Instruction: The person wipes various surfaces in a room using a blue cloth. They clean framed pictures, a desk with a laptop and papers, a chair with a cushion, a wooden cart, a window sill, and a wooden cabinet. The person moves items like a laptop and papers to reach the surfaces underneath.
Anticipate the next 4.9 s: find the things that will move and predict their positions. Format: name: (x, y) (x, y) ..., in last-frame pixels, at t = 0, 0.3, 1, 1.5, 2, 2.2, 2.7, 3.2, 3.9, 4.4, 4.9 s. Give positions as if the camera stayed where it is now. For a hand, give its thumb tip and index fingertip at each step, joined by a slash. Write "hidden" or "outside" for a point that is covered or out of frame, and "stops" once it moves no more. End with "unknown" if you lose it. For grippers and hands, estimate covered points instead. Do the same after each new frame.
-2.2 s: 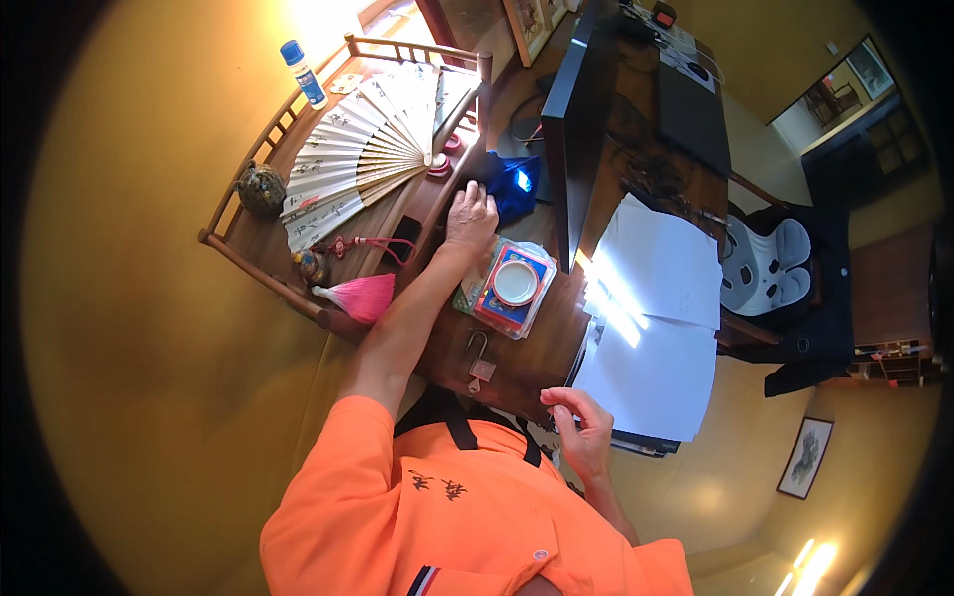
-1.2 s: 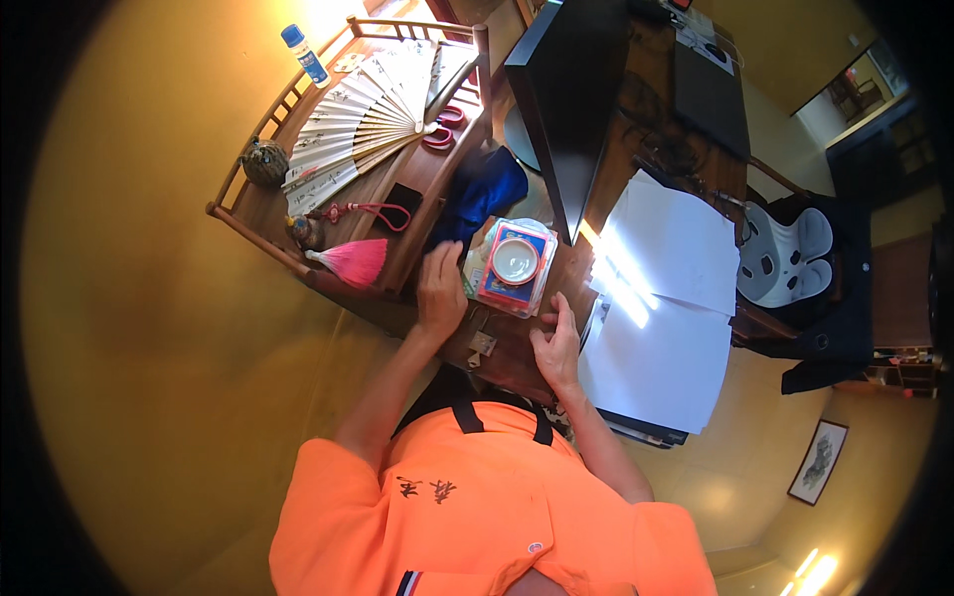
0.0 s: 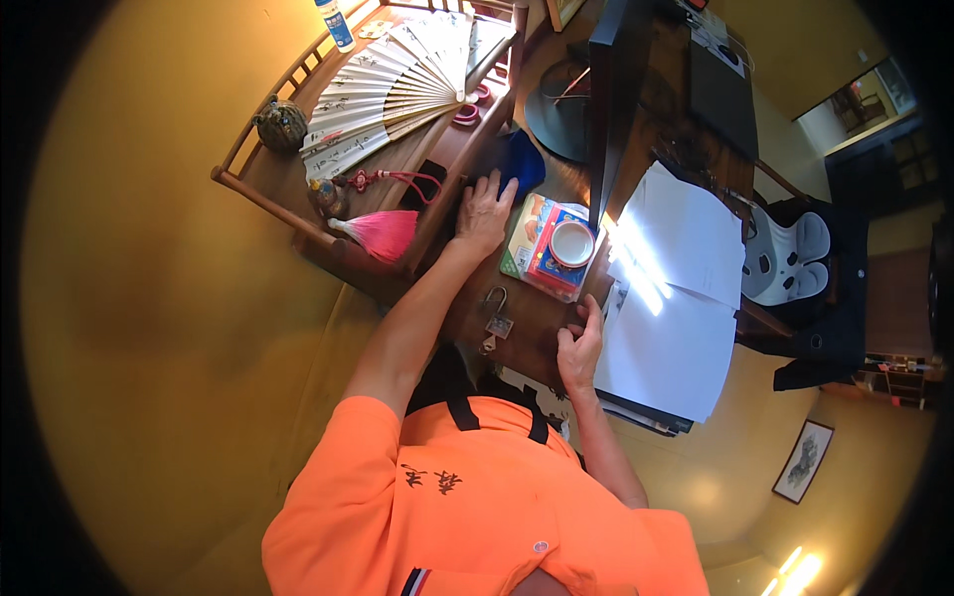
blue cloth: (513, 164) (493, 189) (479, 307) (308, 238) (446, 369) (415, 394) (420, 390) (475, 382) (507, 383) (496, 408) (512, 372)
metal padlock with keys: (498, 323) (497, 324) (529, 323) (531, 325) (469, 298) (473, 276) (469, 304) (474, 315) stops
stack of colorful packages with a small white cup: (555, 249) (555, 249) (555, 249) (555, 249) (555, 249) (555, 249) (555, 249) (561, 247) (537, 233) stops
left hand: (495, 213)/(512, 180) (475, 238)/(488, 206) (458, 357)/(476, 337) (309, 269)/(312, 242) (420, 392)/(442, 378) (394, 393)/(416, 379) (395, 398)/(415, 382) (447, 381)/(484, 345) (484, 387)/(520, 363) (476, 409)/(510, 389) (509, 408)/(532, 363)
right hand: (569, 328)/(588, 297) (511, 349)/(515, 320) (520, 345)/(528, 318) (527, 334)/(540, 310) (475, 320)/(472, 295) (473, 299)/(473, 272) (466, 327)/(471, 302) (598, 287)/(605, 271) (558, 274)/(569, 256) (558, 276)/(573, 259) (520, 375)/(548, 337)

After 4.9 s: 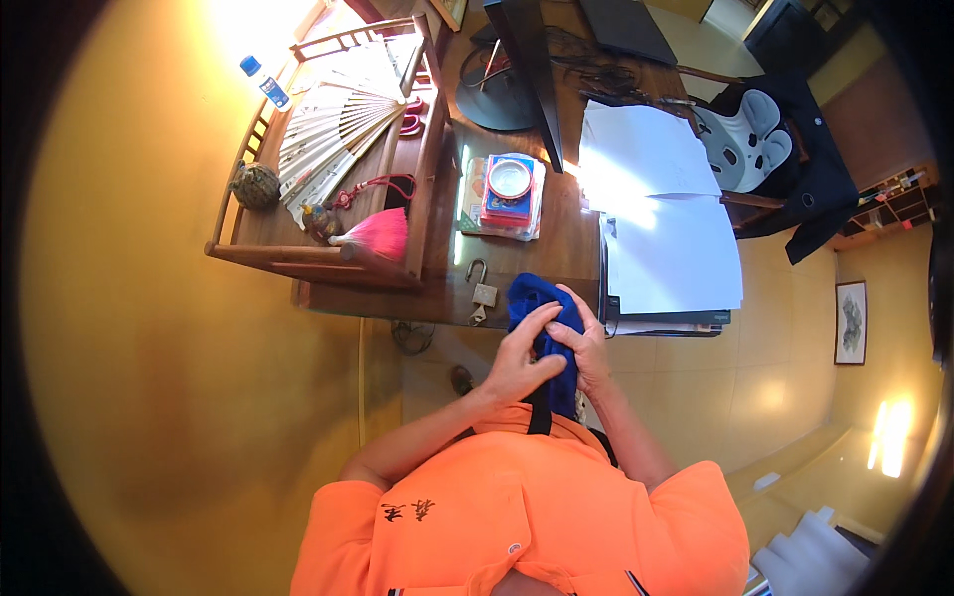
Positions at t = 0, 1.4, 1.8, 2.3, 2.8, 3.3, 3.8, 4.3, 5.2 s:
blue cloth: (543, 325) (547, 400) (484, 322) (585, 383) (582, 346) (619, 340) (538, 412) (443, 350) (409, 337)
left hand: (555, 358)/(557, 308) (458, 392)/(470, 384) (428, 416)/(438, 406) (470, 442)/(479, 432) (489, 460)/(498, 450) (482, 476)/(487, 467) (473, 470)/(477, 461) (407, 447)/(414, 440) (392, 481)/(396, 473)
right hand: (551, 323)/(562, 283) (558, 382)/(561, 373) (503, 305)/(500, 299) (597, 368)/(601, 359) (580, 350)/(599, 324) (629, 336)/(646, 326) (545, 396)/(547, 380) (453, 335)/(461, 320) (412, 328)/(410, 306)

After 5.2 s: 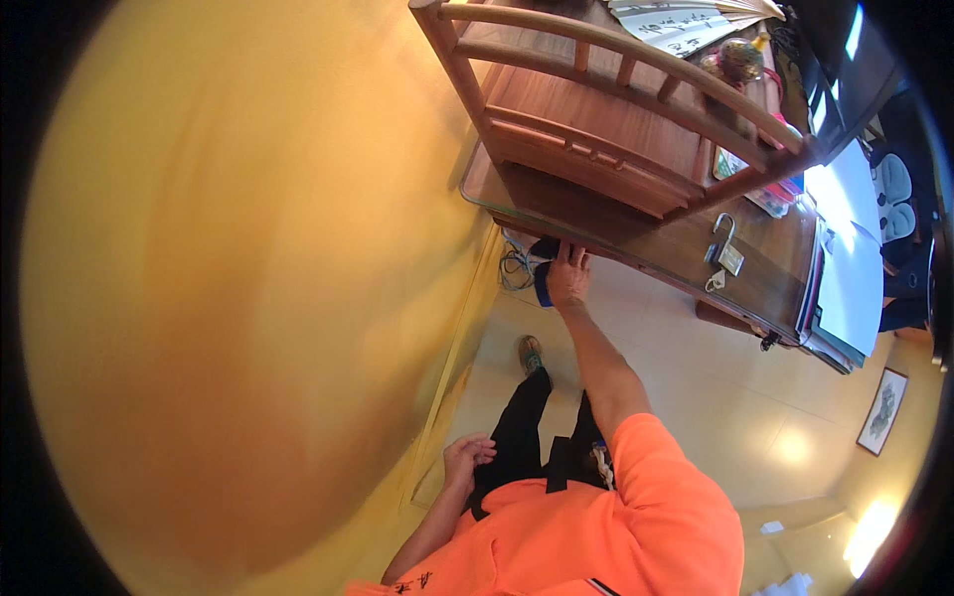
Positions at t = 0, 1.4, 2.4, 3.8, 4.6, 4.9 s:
blue cloth: (544, 274) (644, 341) (675, 379) (622, 219) (766, 215) (714, 61)
left hand: (480, 446)/(487, 436) (506, 414)/(513, 406) (657, 396)/(640, 352) (624, 216)/(595, 157) (740, 325)/(759, 261) (657, 286)/(662, 252)
right hand: (551, 264)/(556, 237) (671, 330)/(679, 326) (692, 384)/(684, 341) (715, 256)/(706, 234) (792, 206)/(776, 162) (733, 47)/(750, 47)

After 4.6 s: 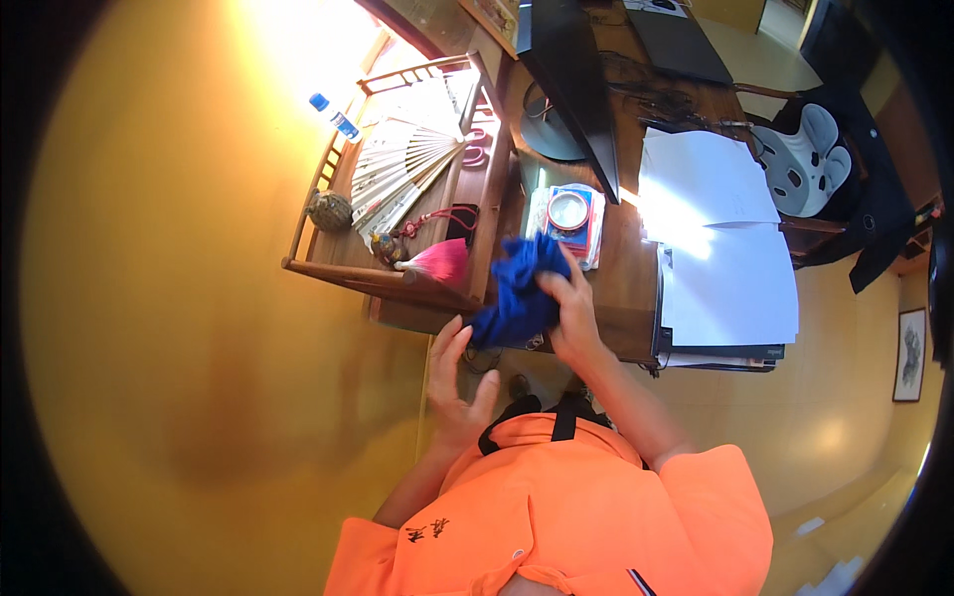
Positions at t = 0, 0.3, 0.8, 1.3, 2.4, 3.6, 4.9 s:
blue cloth: (522, 291) (490, 179) (504, 206) (504, 184) (503, 149) (358, 332) (334, 317)
left hand: (491, 375)/(474, 335) (453, 359)/(450, 339) (430, 311)/(429, 303) (428, 310)/(428, 302) (409, 323)/(409, 316) (365, 344)/(371, 323) (343, 316)/(331, 305)
right hand: (537, 276)/(539, 241) (494, 162)/(529, 140) (469, 174)/(477, 161) (482, 149)/(477, 131) (515, 149)/(528, 114) (370, 349)/(348, 318) (472, 289)/(481, 276)

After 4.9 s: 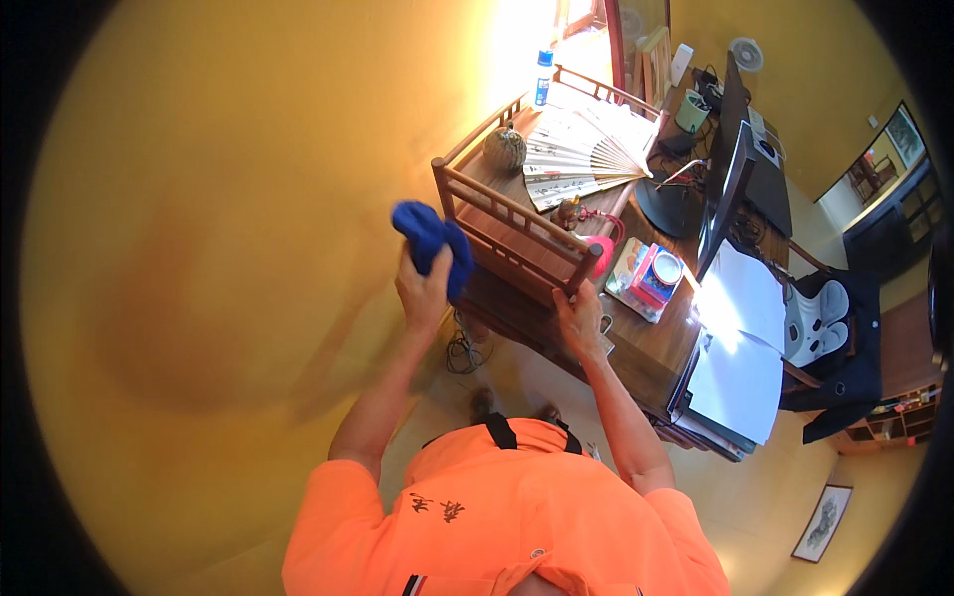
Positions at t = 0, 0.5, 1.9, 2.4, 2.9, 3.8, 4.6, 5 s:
blue cloth: (434, 244) (485, 232) (499, 93) (563, 66) (750, 180) (591, 86) (660, 18) (748, 59)
left hand: (449, 248)/(432, 231) (493, 249)/(482, 221) (493, 90)/(486, 86) (560, 76)/(551, 53) (684, 271)/(707, 178) (458, 190)/(458, 164) (536, 183)/(549, 167) (644, 197)/(665, 182)
right hand: (558, 289)/(569, 283) (558, 290)/(569, 282) (550, 299)/(562, 291) (617, 326)/(644, 283) (730, 190)/(733, 165) (595, 85)/(589, 70) (667, 16)/(684, 3) (753, 79)/(780, 55)

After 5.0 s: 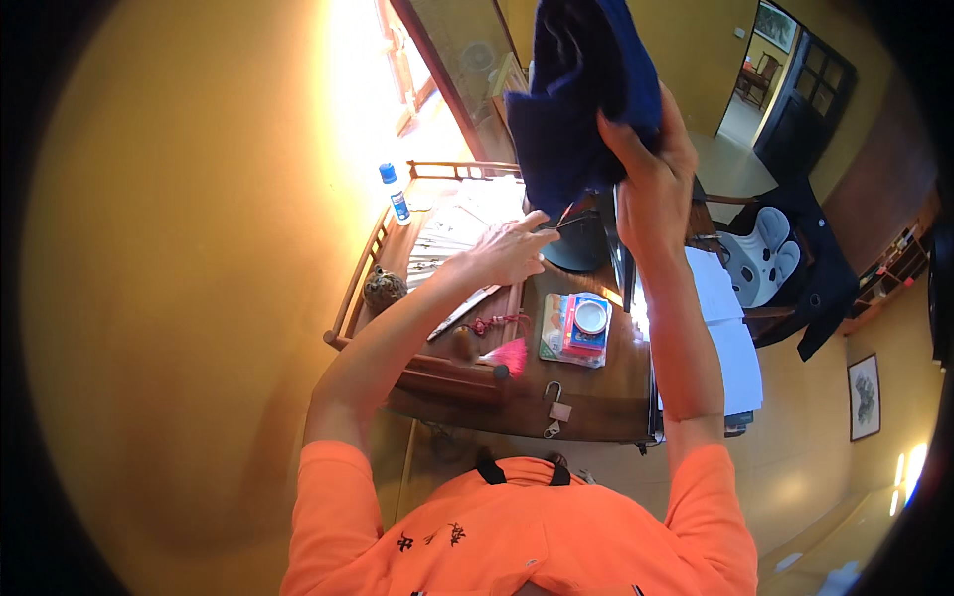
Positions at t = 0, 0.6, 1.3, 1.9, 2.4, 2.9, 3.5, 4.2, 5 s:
blue cloth: (581, 97) (613, 262) (462, 253) (452, 250) (607, 346) (618, 389) (645, 434) (750, 518) (818, 499)
white folding fan with calligraphy: (462, 241) (475, 238) (394, 210) (389, 233) (467, 226) (461, 251) (465, 251) (465, 251) hidden
left hand: (534, 267)/(550, 240) (548, 177)/(552, 168) (434, 92)/(436, 65) (449, 105)/(458, 77) (543, 204)/(554, 197) (524, 252)/(527, 249) (548, 256)/(556, 233) (696, 507)/(704, 499) (819, 470)/(816, 470)
right hand: (594, 121)/(619, 68) (619, 283)/(641, 232) (485, 256)/(473, 237) (479, 253)/(454, 236) (647, 369)/(635, 319) (650, 411)/(643, 367) (652, 446)/(661, 400) (768, 523)/(754, 488) (830, 494)/(823, 484)

